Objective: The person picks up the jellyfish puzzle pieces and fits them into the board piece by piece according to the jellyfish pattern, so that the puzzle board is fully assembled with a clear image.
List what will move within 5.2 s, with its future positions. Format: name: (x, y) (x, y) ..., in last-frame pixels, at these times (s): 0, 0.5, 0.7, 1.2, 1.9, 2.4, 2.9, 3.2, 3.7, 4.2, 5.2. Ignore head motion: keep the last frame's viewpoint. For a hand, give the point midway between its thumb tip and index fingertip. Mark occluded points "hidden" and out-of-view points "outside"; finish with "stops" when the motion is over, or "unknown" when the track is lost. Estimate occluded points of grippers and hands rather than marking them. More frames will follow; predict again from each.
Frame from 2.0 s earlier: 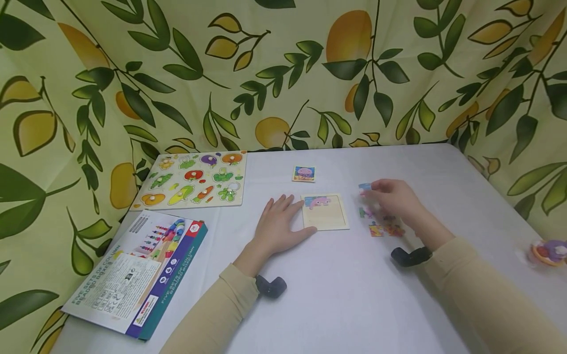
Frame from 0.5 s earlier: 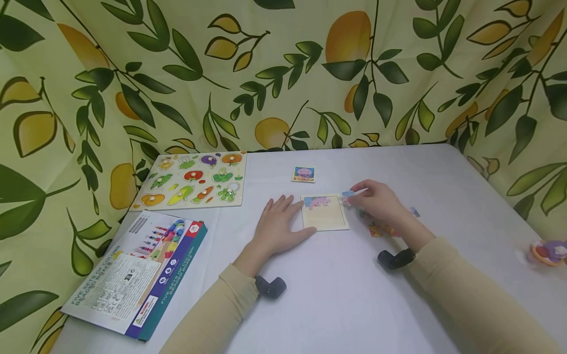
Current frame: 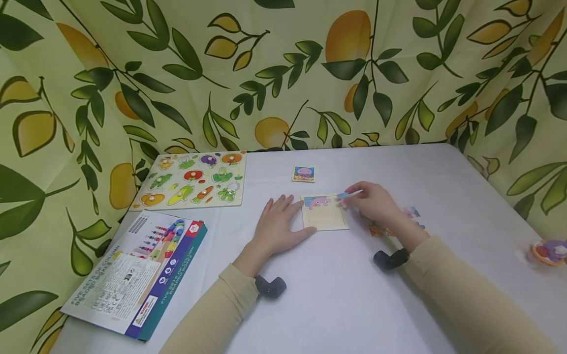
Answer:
blue and pink corner puzzle piece: (342, 199) (339, 199) (337, 199) stops
right hand: (349, 198) (345, 198) (344, 197) (342, 196) (340, 198) (340, 199) (338, 202) (339, 200) (355, 200) (368, 200) (374, 211)

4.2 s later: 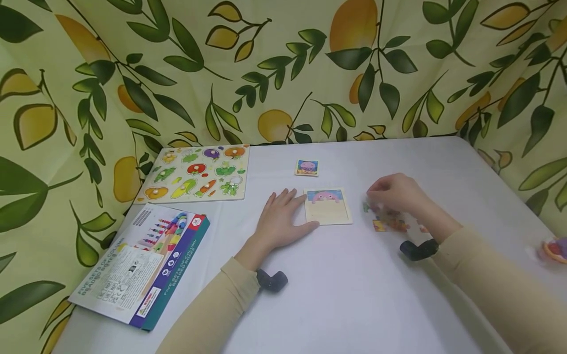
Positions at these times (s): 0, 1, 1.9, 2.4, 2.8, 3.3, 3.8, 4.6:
green and pink edge puzzle piece: (368, 207) (369, 207) (367, 207) (366, 206) (364, 205) (361, 202) (352, 199) (346, 198)
right hand: (373, 196) (379, 207) (377, 210) (373, 207) (372, 205) (369, 203) (362, 199) (356, 196)

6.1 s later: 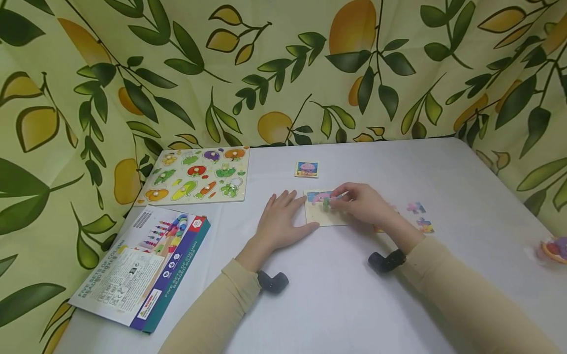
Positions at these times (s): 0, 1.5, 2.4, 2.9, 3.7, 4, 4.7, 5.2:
green and pink edge puzzle piece: (328, 204) (314, 207) stops
right hand: (334, 202) (321, 204) (321, 204) (320, 203) (320, 204) (325, 202) (344, 205) (356, 205)

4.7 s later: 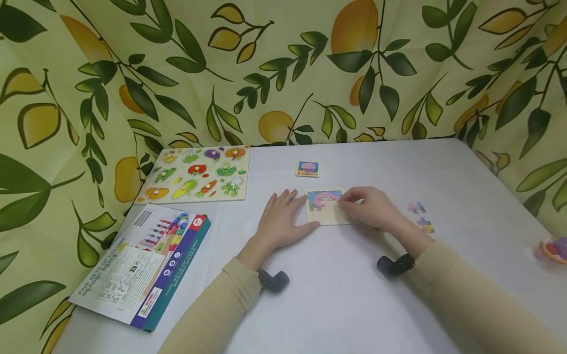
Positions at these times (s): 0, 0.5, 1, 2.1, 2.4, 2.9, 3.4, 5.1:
pink puzzle piece: (392, 209) (392, 209) (392, 209) (392, 209) (392, 209) (392, 208) (390, 207) (383, 201)
right hand: (345, 205) (357, 204) (367, 205) (390, 204) (393, 204) (396, 205) (394, 208) (385, 202)

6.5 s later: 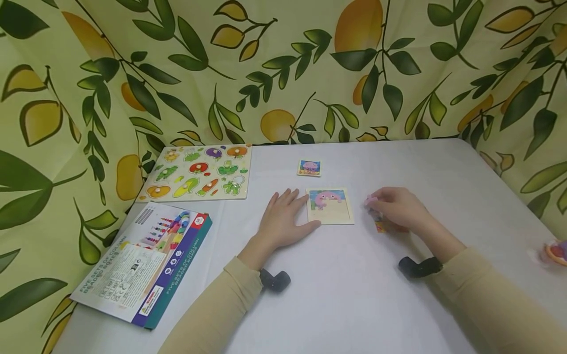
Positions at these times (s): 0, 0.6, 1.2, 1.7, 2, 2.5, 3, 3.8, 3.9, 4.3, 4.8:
pink puzzle piece: (370, 202) (363, 201) (352, 201) (343, 205) (339, 205) (335, 204) (333, 205) (329, 204) stops
right hand: (373, 204) (366, 201) (356, 201) (347, 205) (346, 203) (341, 203) stops

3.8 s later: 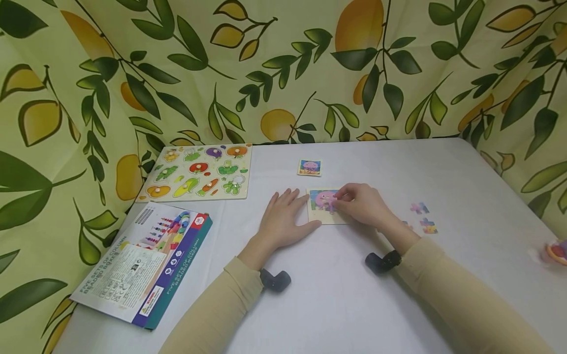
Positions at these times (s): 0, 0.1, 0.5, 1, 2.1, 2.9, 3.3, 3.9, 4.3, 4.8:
right hand: (339, 202) (339, 202) (338, 202) (338, 201) (336, 202) (331, 204) (331, 203) (337, 202) (340, 203) (352, 202)

